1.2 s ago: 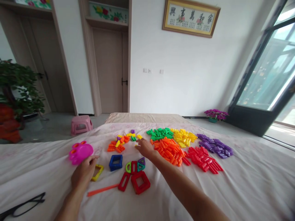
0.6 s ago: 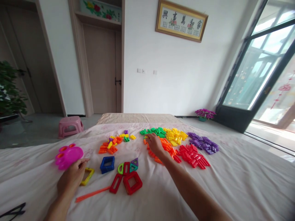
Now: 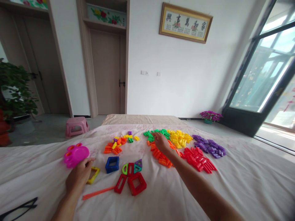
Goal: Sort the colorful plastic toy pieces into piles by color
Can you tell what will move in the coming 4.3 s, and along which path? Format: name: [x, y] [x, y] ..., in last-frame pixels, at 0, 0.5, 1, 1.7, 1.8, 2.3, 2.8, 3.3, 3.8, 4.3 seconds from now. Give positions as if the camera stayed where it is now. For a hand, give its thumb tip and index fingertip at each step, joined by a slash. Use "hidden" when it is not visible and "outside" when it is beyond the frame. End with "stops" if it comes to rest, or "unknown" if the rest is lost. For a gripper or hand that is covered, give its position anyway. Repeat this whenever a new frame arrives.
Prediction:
green plastic block: [130, 141] [129, 140] [143, 133] hidden hidden hidden hidden hidden hidden hidden
orange plastic block: hidden hidden hidden hidden hidden [125, 148] [139, 144] hidden hidden hidden
right hand: [156, 139]/[152, 134] [131, 146]/[127, 144] [145, 140]/[141, 134] [132, 146]/[125, 139] [127, 147]/[119, 139] [128, 149]/[125, 149] [140, 144]/[139, 142] [165, 136]/[164, 134] [136, 150]/[131, 146] unknown

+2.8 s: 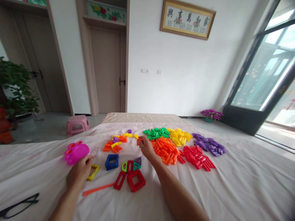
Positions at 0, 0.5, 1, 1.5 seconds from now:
right hand: [140, 142]/[138, 140] [165, 134]/[163, 132] [135, 148]/[131, 144] unknown

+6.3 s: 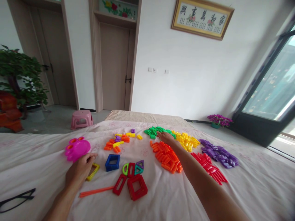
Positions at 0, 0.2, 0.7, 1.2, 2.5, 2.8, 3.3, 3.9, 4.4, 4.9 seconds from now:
yellow plastic block: [139, 137] [139, 137] [139, 137] [141, 144] hidden hidden hidden hidden hidden hidden
yellow plastic block: [130, 134] [130, 134] [130, 134] [130, 134] hidden [132, 140] [136, 146] stops
yellow plastic block: [133, 135] [133, 135] [133, 135] [133, 135] hidden hidden [140, 149] [178, 135] hidden hidden
right hand: [158, 133]/[159, 138] [158, 134]/[161, 141] [140, 140]/[139, 135] [142, 145]/[140, 141] [132, 141]/[128, 133] [134, 142]/[132, 139] [140, 152]/[139, 149] [178, 137]/[179, 132] [149, 144]/[146, 137] [137, 149]/[135, 148]

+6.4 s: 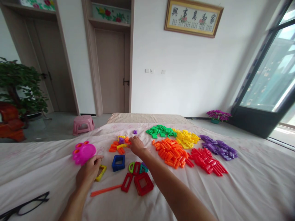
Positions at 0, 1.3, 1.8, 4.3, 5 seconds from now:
orange plastic block: [127, 140] [127, 140] [131, 145] hidden hidden
right hand: [129, 146]/[129, 142] [135, 145]/[131, 137] [133, 147]/[131, 142] [193, 137]/[188, 133] [124, 151]/[122, 150]

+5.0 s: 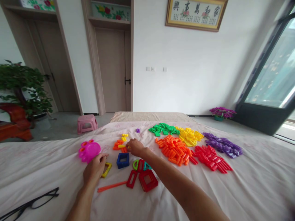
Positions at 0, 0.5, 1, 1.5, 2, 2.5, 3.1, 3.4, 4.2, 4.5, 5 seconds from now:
yellow plastic block: [122, 146] [122, 146] [122, 146] [122, 146] [163, 130] hidden hidden hidden hidden hidden hidden
yellow plastic block: [125, 136] [125, 136] [125, 136] [125, 136] [125, 136] [125, 136] hidden hidden [189, 130] hidden hidden
yellow plastic block: [124, 139] [124, 139] [124, 139] [124, 139] [124, 139] [124, 139] [124, 139] [129, 144] [137, 148] stops
right hand: [128, 149]/[126, 148] [172, 135]/[169, 133] [157, 136]/[152, 134] [123, 148]/[122, 146] [164, 131]/[163, 131] [178, 129]/[175, 127] [128, 142]/[120, 135] [131, 147]/[126, 142] [193, 134]/[189, 128] [175, 132]/[170, 128] [136, 150]/[133, 147]

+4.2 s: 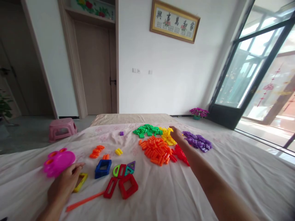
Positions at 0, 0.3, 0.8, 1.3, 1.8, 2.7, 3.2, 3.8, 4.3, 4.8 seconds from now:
purple plastic block: [122, 133] [122, 133] [122, 133] [122, 133] [122, 133] [124, 136] [185, 131] hidden hidden hidden
yellow plastic block: [119, 152] [119, 152] [117, 151] [157, 131] hidden hidden hidden hidden hidden hidden
orange plastic block: [106, 157] [106, 157] [106, 157] [106, 157] [106, 157] [106, 157] [106, 157] [106, 157] [109, 157] [150, 139]
right hand: [173, 133]/[170, 128] [157, 132]/[153, 129] [118, 154]/[115, 151] [158, 133]/[156, 130] [141, 134]/[136, 131] [127, 141]/[123, 138] [187, 138]/[183, 133] [134, 145]/[127, 144] [111, 160]/[107, 158] [149, 142]/[149, 137]

